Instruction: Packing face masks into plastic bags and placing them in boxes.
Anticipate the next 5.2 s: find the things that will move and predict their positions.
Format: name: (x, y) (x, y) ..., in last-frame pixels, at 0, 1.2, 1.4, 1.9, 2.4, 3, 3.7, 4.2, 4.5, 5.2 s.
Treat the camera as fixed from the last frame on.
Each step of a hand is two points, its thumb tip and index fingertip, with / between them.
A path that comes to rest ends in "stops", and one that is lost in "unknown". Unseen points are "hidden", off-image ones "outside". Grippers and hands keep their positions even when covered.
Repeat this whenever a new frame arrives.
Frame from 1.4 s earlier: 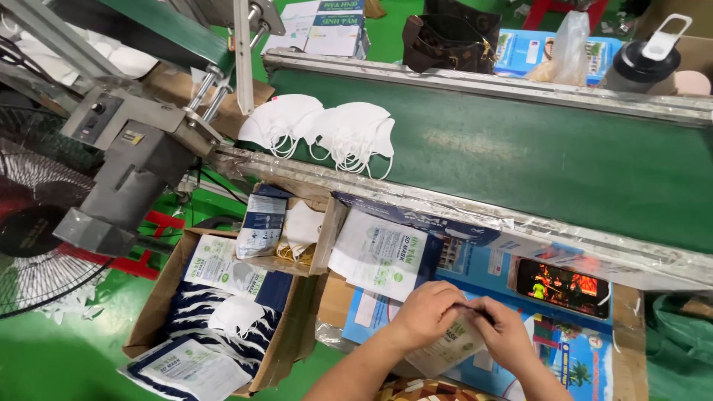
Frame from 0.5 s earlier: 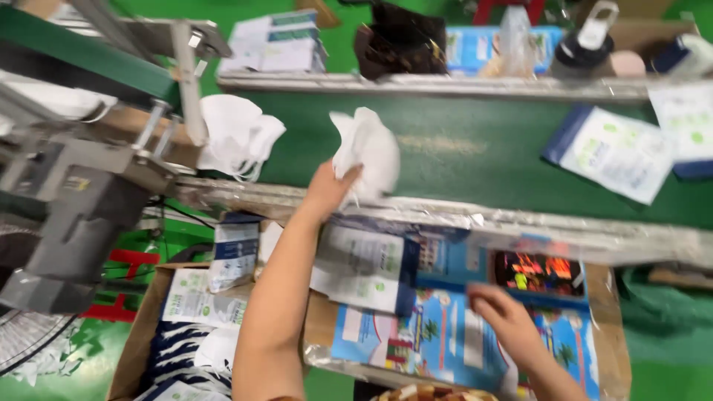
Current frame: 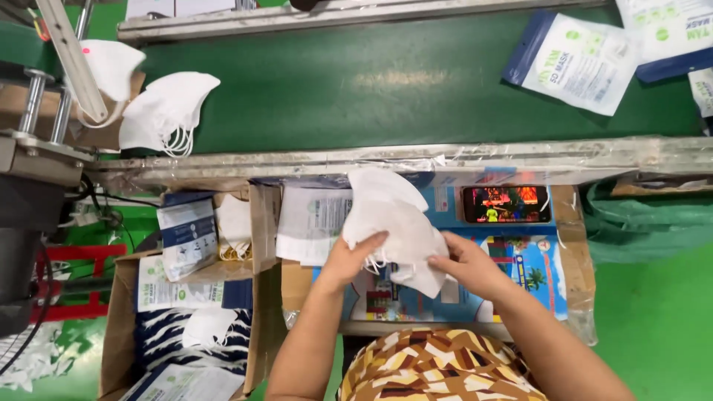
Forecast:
stack of white face masks: (392, 228) (422, 250) (420, 256) (428, 266) (430, 246) (437, 246) (426, 257) (422, 269) hidden hidden
white and navy mask bag: (317, 225) (317, 225) (317, 225) (317, 225) (317, 225) (387, 232) (386, 263) (418, 285) (416, 272) (395, 295)
left hand: (383, 237)/(382, 218) (413, 273)/(413, 223) (407, 272)/(406, 221) (374, 250)/(378, 224) (378, 240)/(374, 233) (403, 259)/(397, 261) (429, 275)/(419, 276) (395, 249)/(391, 248) (399, 245)/(397, 244) (401, 253)/(399, 249)
right hand: (430, 262)/(424, 245) (418, 273)/(421, 247) (418, 282)/(425, 244) (448, 275)/(432, 256) (457, 261)/(441, 234) (431, 251)/(434, 237) (424, 276)/(417, 270) (426, 284)/(414, 275) (422, 280)/(418, 269) (435, 263)/(438, 262)

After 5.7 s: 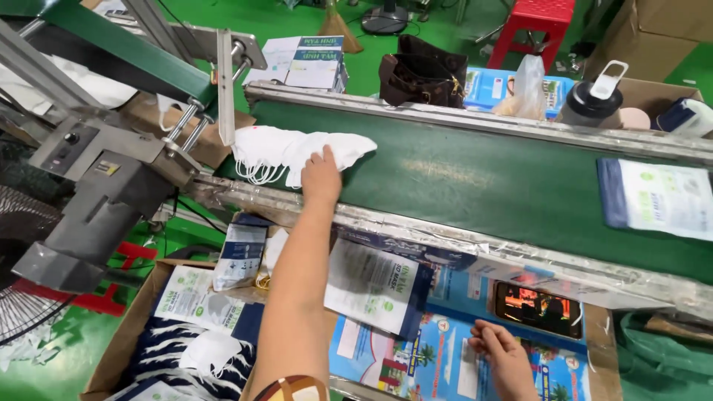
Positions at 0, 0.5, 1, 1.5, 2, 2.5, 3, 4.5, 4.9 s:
stack of white face masks: (329, 155) (425, 275) (436, 317) (451, 344) (449, 326) (481, 372) (461, 334) hidden hidden
white and navy mask bag: (377, 287) (377, 287) (377, 287) (377, 287) (377, 287) (377, 287) (377, 287) (436, 351) (451, 365)
left hand: (335, 171)/(325, 146) (408, 287)/(417, 275) (426, 331)/(434, 324) (440, 363)/(443, 309) (436, 339)/(436, 299) (415, 324)/(421, 300) (417, 322)/(415, 303) (446, 344)/(441, 338) (452, 350)/(449, 342)
right hand: (491, 329)/(480, 322) (473, 314)/(461, 286) (467, 326)/(465, 305) (451, 367)/(453, 334) (449, 354)/(471, 318) (500, 378)/(497, 384) (479, 361)/(467, 331) (447, 380)/(439, 372) (457, 355)/(456, 345)

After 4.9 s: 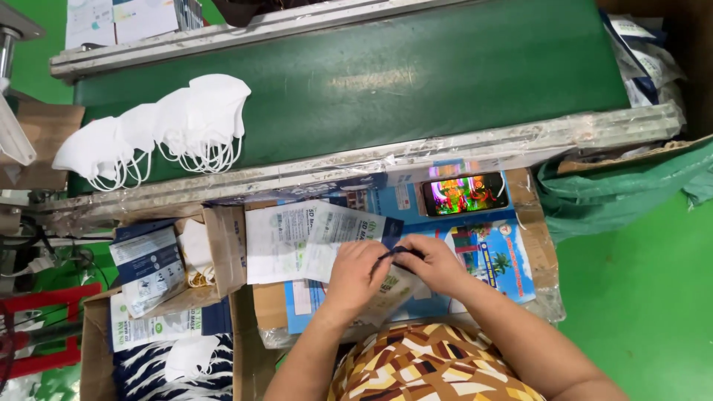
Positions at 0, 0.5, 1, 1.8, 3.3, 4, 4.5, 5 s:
stack of white face masks: (203, 120) (203, 120) (203, 120) (203, 120) (203, 120) (203, 120) (284, 94) (328, 181)
white and navy mask bag: (351, 232) (351, 232) (346, 250) (346, 234) (344, 246) (286, 248) (286, 242) (286, 242)
left hand: (389, 262)/(385, 256) (385, 258)/(377, 255) (399, 268)/(387, 253) (396, 231)/(387, 232) (326, 263)/(292, 242) (274, 267)/(245, 252) (352, 115)/(322, 66) (314, 182)/(317, 161)
right hand: (399, 260)/(397, 251) (403, 256)/(400, 252) (386, 241)/(384, 231) (376, 240)/(378, 236) (379, 254)/(379, 248) (385, 245)/(384, 239) (385, 238)/(385, 234) (394, 237)/(381, 215)

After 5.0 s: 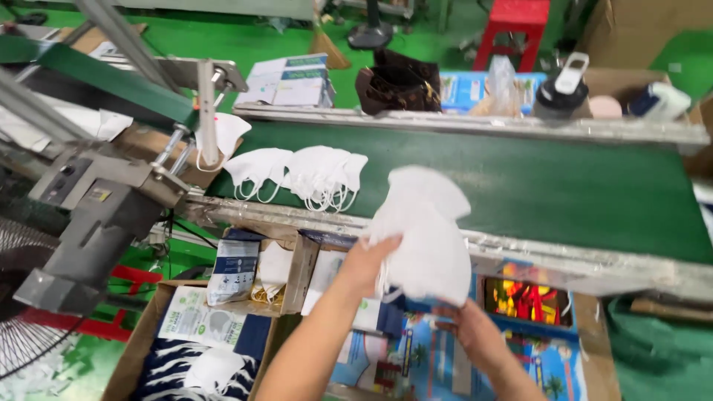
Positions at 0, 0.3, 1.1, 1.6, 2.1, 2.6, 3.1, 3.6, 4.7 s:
stack of white face masks: (421, 236) (406, 272) (416, 289) (437, 298) (450, 308) (513, 345) (442, 304) (451, 297) hidden
white and navy mask bag: (348, 292) (348, 292) (348, 292) (348, 292) (348, 292) (348, 292) (348, 292) (407, 298) (423, 347)
single white face mask: hidden (459, 293) (481, 291) hidden hidden hidden hidden hidden hidden
left hand: (398, 241)/(405, 227) (388, 287)/(398, 270) (396, 310)/(406, 300) (416, 347)/(425, 293) (425, 351)/(433, 301) (396, 316)/(390, 293) (387, 299)/(383, 284) (412, 327)/(405, 329) (414, 322)/(413, 316)
right hand: (449, 318)/(441, 294) (466, 304)/(450, 306) (495, 304)/(488, 296) (435, 349)/(440, 312) (432, 353)/(438, 314) (457, 349)/(450, 341) (456, 350)/(441, 321) (438, 320)/(441, 315) (433, 346)/(431, 334)

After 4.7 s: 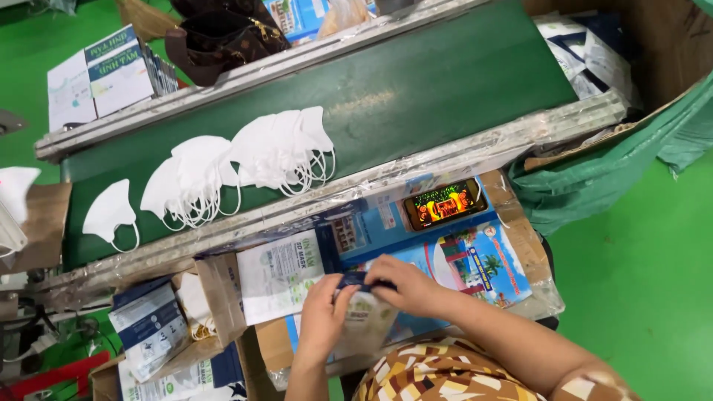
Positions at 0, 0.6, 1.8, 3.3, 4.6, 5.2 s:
white and navy mask bag: (361, 315) (410, 175) (466, 61) (466, 61) (466, 61) hidden
stack of white face masks: (283, 149) (283, 149) (372, 291) (380, 266) hidden hidden
white and navy mask bag: (287, 274) (287, 274) (287, 274) (322, 276) (338, 338) (450, 79)
stack of white face masks: (192, 180) (192, 180) (192, 180) (192, 180) (192, 180) (275, 181)
left hand: (349, 288)/(345, 283) (296, 220)/(277, 203) (368, 307)/(354, 252) (352, 291)/(346, 294) (341, 291)/(340, 285) (265, 214)/(263, 197)
right hand: (375, 301)/(369, 289) (429, 218)/(413, 219) (383, 294)/(380, 259) (374, 265)/(381, 258) (391, 285)/(389, 280) (403, 253)/(394, 236)

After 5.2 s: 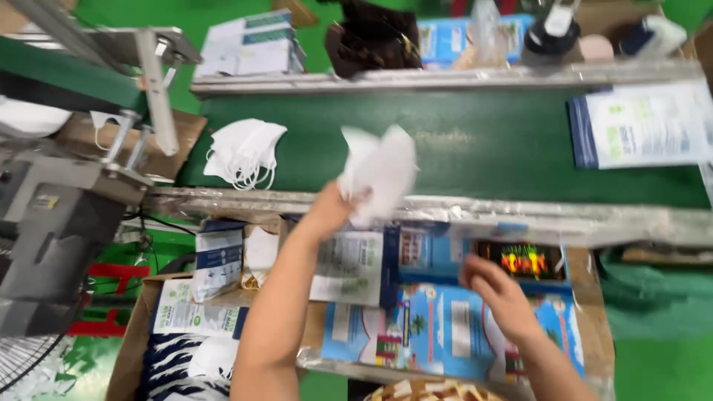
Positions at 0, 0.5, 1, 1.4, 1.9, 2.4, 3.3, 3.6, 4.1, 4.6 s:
stack of white face masks: (377, 172) (433, 300) (442, 295) (436, 297) (547, 346) (438, 301) (456, 284) (441, 303) hidden hidden
white and navy mask bag: (351, 266) (351, 266) (351, 266) (351, 266) (351, 266) (351, 266) (399, 278) (415, 322) (417, 328) (431, 282)
left hand: (363, 197)/(366, 182) (407, 318)/(397, 240) (428, 302)/(431, 283) (413, 314)/(431, 272) (387, 280)/(388, 262) (387, 276)/(379, 261) (428, 298)/(420, 298) (421, 285)/(415, 270) (419, 297)/(418, 293) (387, 253)/(386, 247)
right hand: (475, 282)/(469, 263) (455, 306)/(450, 287) (443, 323)/(455, 273) (440, 314)/(440, 287) (515, 325)/(499, 324) (467, 315)/(446, 294) (448, 284)/(453, 277) (436, 325)/(427, 315) (440, 321)/(434, 310) (481, 290)/(475, 277)

